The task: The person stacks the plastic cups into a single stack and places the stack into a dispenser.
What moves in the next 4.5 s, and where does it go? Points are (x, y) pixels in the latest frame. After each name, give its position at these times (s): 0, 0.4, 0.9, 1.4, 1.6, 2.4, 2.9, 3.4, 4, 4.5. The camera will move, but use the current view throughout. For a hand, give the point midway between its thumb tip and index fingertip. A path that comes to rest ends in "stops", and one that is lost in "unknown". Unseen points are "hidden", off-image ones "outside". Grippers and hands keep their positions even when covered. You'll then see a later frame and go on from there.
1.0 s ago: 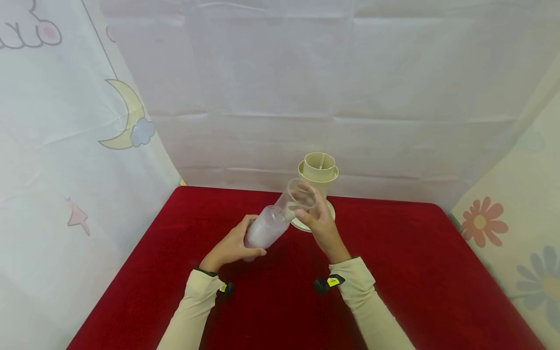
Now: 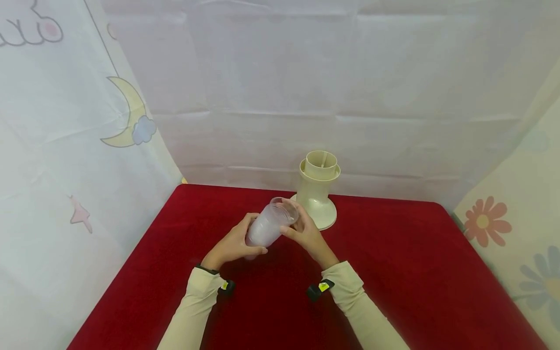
stack of translucent plastic cups: (265, 229) (267, 228) (267, 229) (268, 229) (268, 229) (269, 230) (271, 230) (284, 224) (301, 211) (316, 187)
left hand: (269, 235) (269, 235) (270, 235) (272, 230) (272, 231) (272, 232) (275, 231) (288, 225) (304, 212) (319, 186)
right hand: (287, 214) (283, 226) (277, 230) (279, 231) (279, 231) (279, 232) (284, 229) (297, 225) (315, 211) (331, 188)

